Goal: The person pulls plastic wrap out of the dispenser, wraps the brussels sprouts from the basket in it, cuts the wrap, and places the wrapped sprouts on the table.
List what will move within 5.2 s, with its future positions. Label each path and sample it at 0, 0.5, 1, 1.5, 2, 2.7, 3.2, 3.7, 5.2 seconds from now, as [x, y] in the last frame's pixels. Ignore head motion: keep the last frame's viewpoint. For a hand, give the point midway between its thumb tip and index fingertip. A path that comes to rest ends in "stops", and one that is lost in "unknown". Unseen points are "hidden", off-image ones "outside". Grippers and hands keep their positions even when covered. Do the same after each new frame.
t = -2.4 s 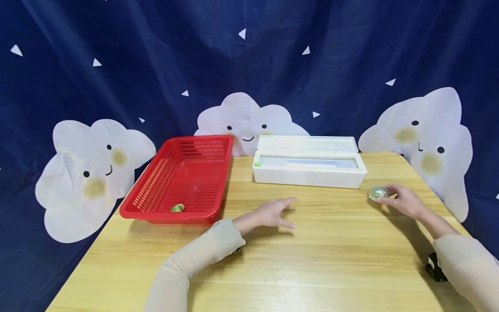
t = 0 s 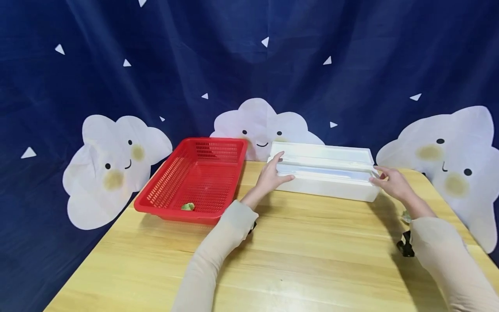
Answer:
right hand: [373, 173] [363, 174] [369, 167] [368, 171] [365, 175] [363, 174] [363, 167] stops

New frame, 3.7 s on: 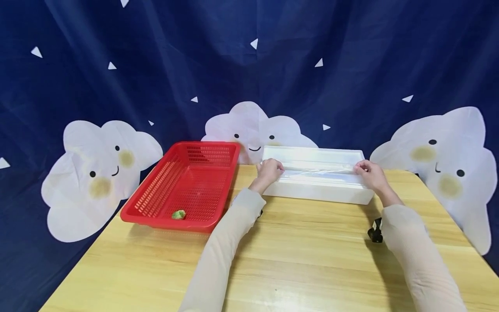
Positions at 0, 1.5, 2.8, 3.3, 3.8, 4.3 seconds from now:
clear plastic wrap sheet: [318, 172] [314, 172] [315, 162] [316, 157] [317, 152] [319, 147]
left hand: [283, 172] [274, 167] [267, 146] [266, 136] [266, 127] [266, 120]
right hand: [357, 168] [357, 166] [365, 153] [371, 144] [376, 136] [380, 128]

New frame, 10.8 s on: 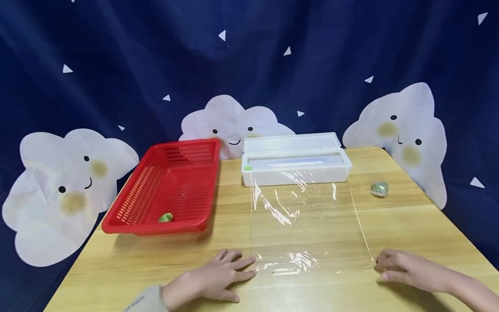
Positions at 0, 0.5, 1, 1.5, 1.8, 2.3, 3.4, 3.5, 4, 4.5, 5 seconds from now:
green brussels sprout: [166, 218] [166, 218] [166, 218] [166, 218] [166, 218] [166, 218] [165, 218] [166, 218] [168, 215] [180, 184] [220, 190]
left hand: [247, 290] [249, 288] [242, 292] [219, 243] [192, 210] [171, 201] [167, 218] [167, 219] [170, 215] [180, 184] [221, 190]
right hand: [378, 276] [355, 248] [356, 250] [357, 248] [358, 247] [358, 249] stops

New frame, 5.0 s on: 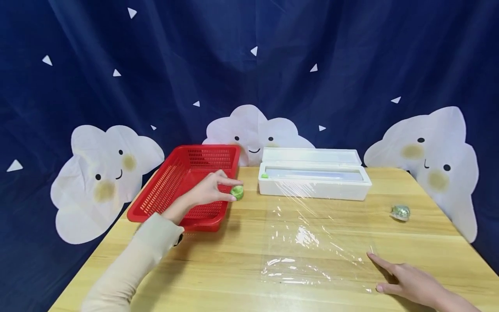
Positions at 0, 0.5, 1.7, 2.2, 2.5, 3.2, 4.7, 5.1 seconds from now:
green brussels sprout: [237, 192] [286, 220] [325, 254] stops
left hand: [238, 192] [289, 223] [330, 262] [324, 256] [300, 256] [283, 267] [267, 253] [267, 243]
right hand: [371, 272] [371, 270] [371, 271] [371, 269] [372, 270] [378, 267] [380, 272] [376, 262]

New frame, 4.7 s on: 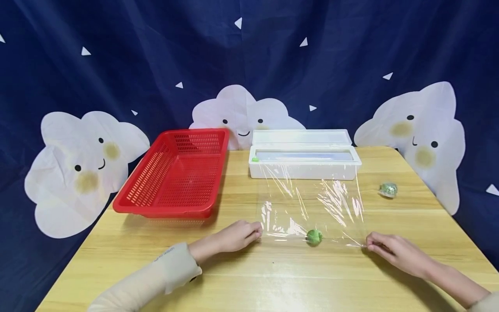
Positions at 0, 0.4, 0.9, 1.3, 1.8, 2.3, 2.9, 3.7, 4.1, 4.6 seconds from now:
clear plastic wrap sheet: [310, 208] [310, 207] [309, 207] [308, 207] [307, 207] [306, 209] [305, 207] [306, 204] [306, 201] [306, 199]
left hand: [259, 238] [259, 228] [257, 227] [254, 227] [257, 228] [250, 223] [300, 239] [304, 240] [303, 238] [301, 236]
right hand: [368, 251] [365, 241] [360, 236] [356, 239] [366, 241] [368, 238] [320, 236] [311, 238] [312, 233] [312, 231]

